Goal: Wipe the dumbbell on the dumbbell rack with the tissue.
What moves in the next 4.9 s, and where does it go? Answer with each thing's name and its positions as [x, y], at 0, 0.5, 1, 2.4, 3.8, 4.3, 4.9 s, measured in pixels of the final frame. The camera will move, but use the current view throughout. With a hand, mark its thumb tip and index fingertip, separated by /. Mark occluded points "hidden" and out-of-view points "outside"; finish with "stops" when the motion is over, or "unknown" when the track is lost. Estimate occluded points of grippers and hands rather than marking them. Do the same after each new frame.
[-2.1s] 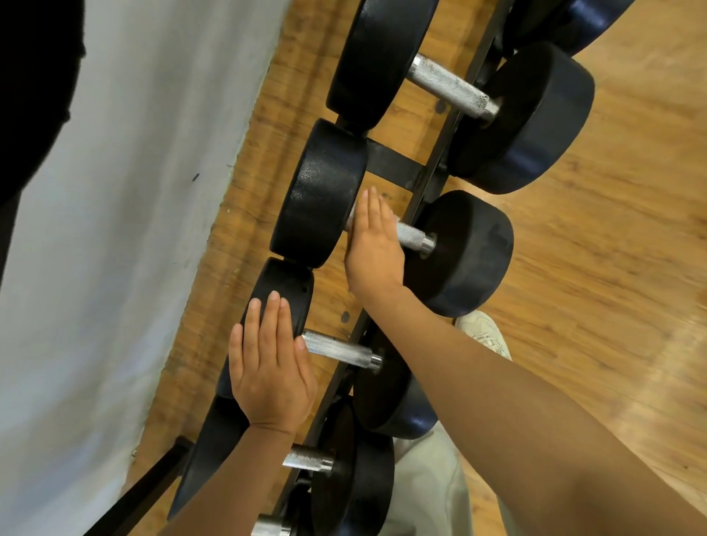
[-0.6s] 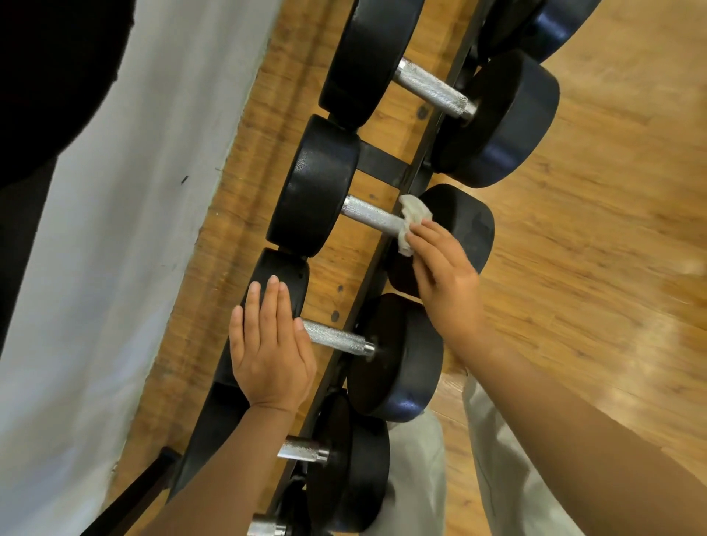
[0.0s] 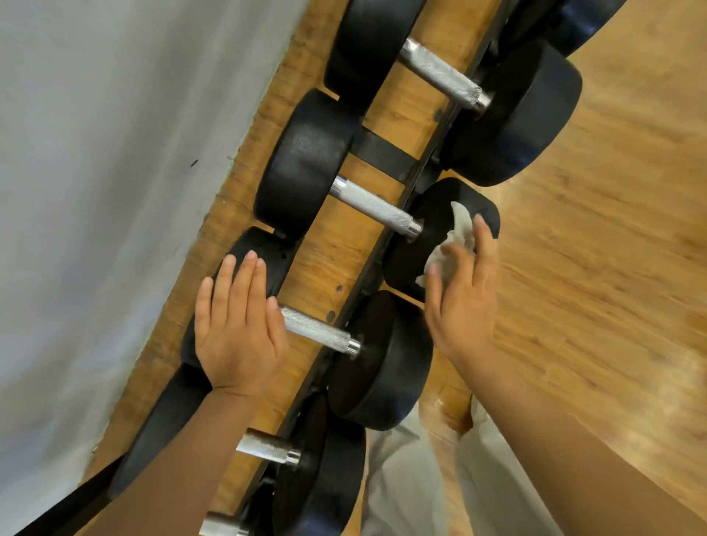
white tissue: [451, 240] [441, 251] [433, 261] [450, 231] [408, 323] [396, 379] [390, 373]
right hand: [432, 264]/[447, 241] [451, 205]/[472, 177] [430, 253]/[472, 219] [459, 210]/[488, 183] [400, 327]/[397, 285] [390, 387]/[390, 338] [377, 389]/[375, 328]

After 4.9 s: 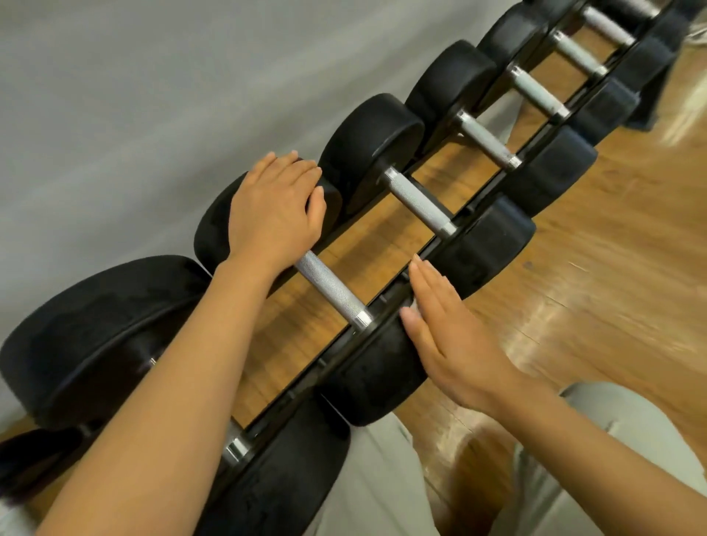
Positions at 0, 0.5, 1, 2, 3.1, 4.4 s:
white tissue: [415, 305] [393, 298] [444, 337] hidden hidden [418, 307]
left hand: [316, 185]/[309, 164] [313, 184]/[307, 164] [315, 183]/[309, 161] [314, 182]/[311, 161] [315, 182]/[314, 162] [291, 209]/[287, 175]
right hand: [401, 304]/[408, 257] [388, 289]/[401, 242] [340, 335]/[356, 275] [367, 378]/[338, 341] [420, 389]/[409, 336] [421, 321]/[394, 277]

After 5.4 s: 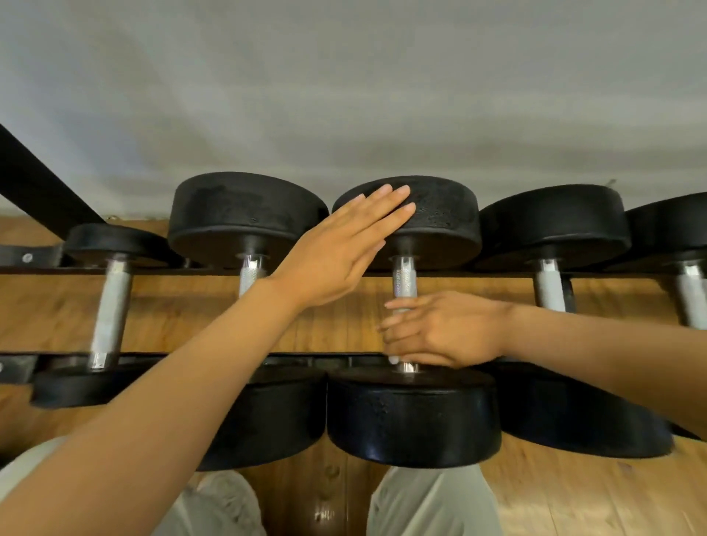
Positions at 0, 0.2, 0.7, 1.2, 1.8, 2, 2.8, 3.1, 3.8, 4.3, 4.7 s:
white tissue: [394, 357] [389, 299] [390, 304] [391, 300] [400, 292] [399, 297] [397, 292] [390, 334] [393, 329] [399, 304] [400, 280]
right hand: [400, 351]/[392, 346] [392, 298]/[389, 291] [396, 300]/[393, 290] [404, 293]/[392, 283] [424, 303]/[390, 283] [420, 314]/[392, 286] [406, 304]/[383, 277] [410, 350]/[377, 333] [414, 348]/[379, 330] [413, 320]/[394, 292] [409, 312]/[411, 269]

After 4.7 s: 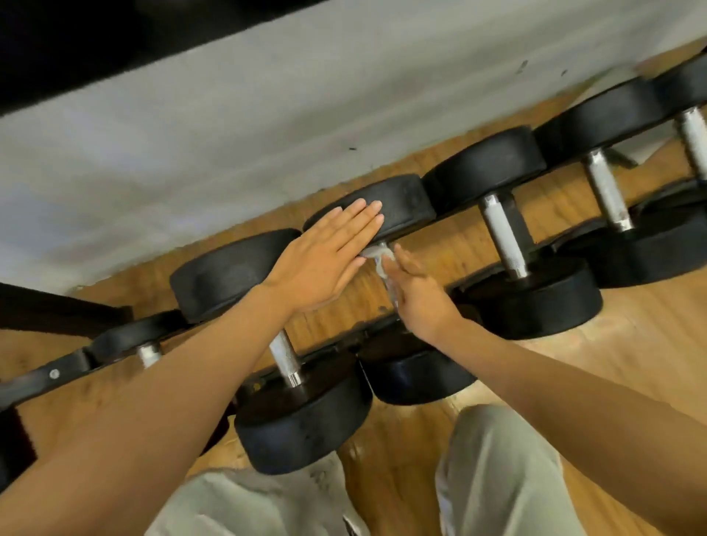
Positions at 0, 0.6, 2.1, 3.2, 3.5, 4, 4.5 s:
white tissue: [381, 263] hidden hidden hidden [408, 294] [417, 294] [411, 294]
left hand: [364, 254]/[374, 212] [351, 252]/[379, 210] [365, 237]/[394, 210] stops
right hand: [398, 286]/[386, 250] [368, 264]/[397, 244] [373, 274]/[391, 243] [386, 276]/[410, 253] [394, 309]/[433, 298] [384, 286]/[424, 295] [399, 292]/[424, 300]

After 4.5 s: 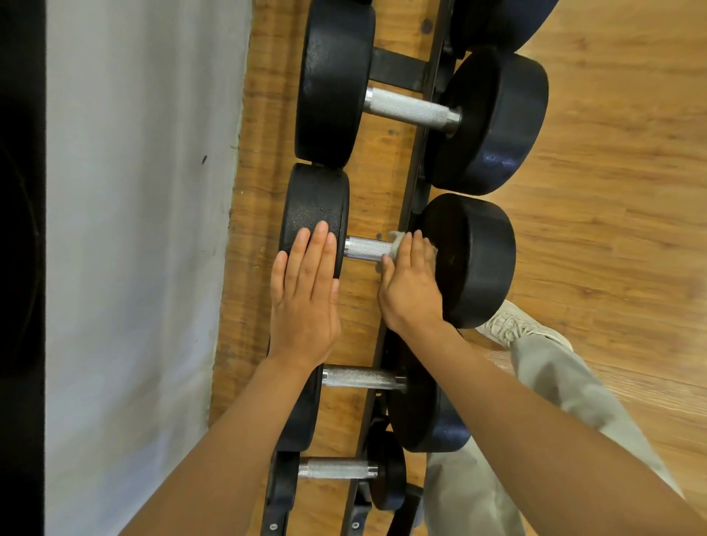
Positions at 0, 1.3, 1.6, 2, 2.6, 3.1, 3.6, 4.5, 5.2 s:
white tissue: [399, 243] [367, 242] [360, 271] [364, 254] [373, 232] [376, 243] [385, 263] [334, 222] [311, 205]
left hand: [326, 274]/[318, 228] [326, 273]/[320, 228] [327, 272]/[320, 229] [327, 273]/[320, 229] [327, 273]/[319, 230] [327, 273]/[320, 231] [327, 273]/[319, 230] [320, 298]/[289, 260] [317, 319]/[285, 285]
right hand: [391, 255]/[411, 232] [367, 253]/[369, 228] [350, 244]/[348, 227] [360, 252]/[363, 234] [355, 258]/[346, 228] [374, 260]/[375, 234] [387, 239]/[381, 236] [333, 264]/[324, 220] [296, 241]/[275, 200]

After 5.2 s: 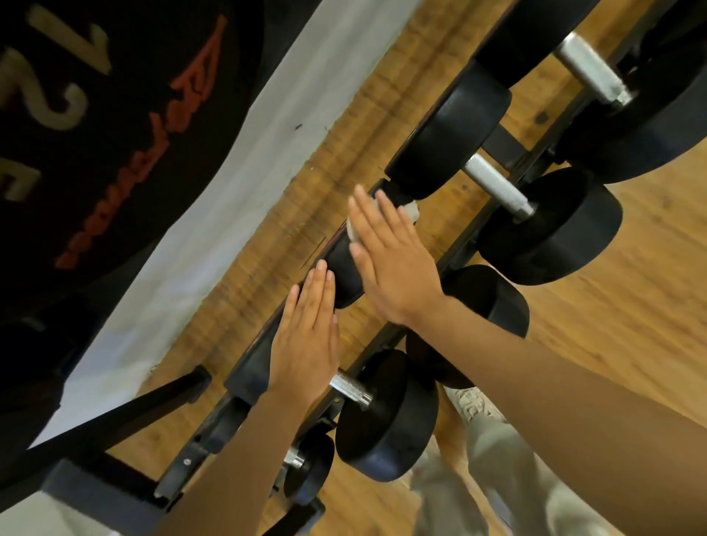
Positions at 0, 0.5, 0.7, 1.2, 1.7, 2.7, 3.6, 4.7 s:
white tissue: [381, 220] [376, 234] [357, 249] [350, 254] [344, 267] [334, 273] [354, 243] [341, 280]
left hand: [333, 310]/[324, 270] [306, 341]/[287, 302] [304, 340]/[287, 305] [300, 338]/[281, 303] [301, 338]/[282, 304] [296, 338]/[279, 305] [296, 337]/[277, 307] [289, 366]/[266, 334]
right hand: [355, 241]/[355, 201] [359, 282]/[332, 252] [347, 269]/[335, 226] [356, 282]/[345, 253] [348, 296]/[345, 250] [343, 307]/[333, 278] [349, 263]/[349, 216] [346, 293]/[329, 275]

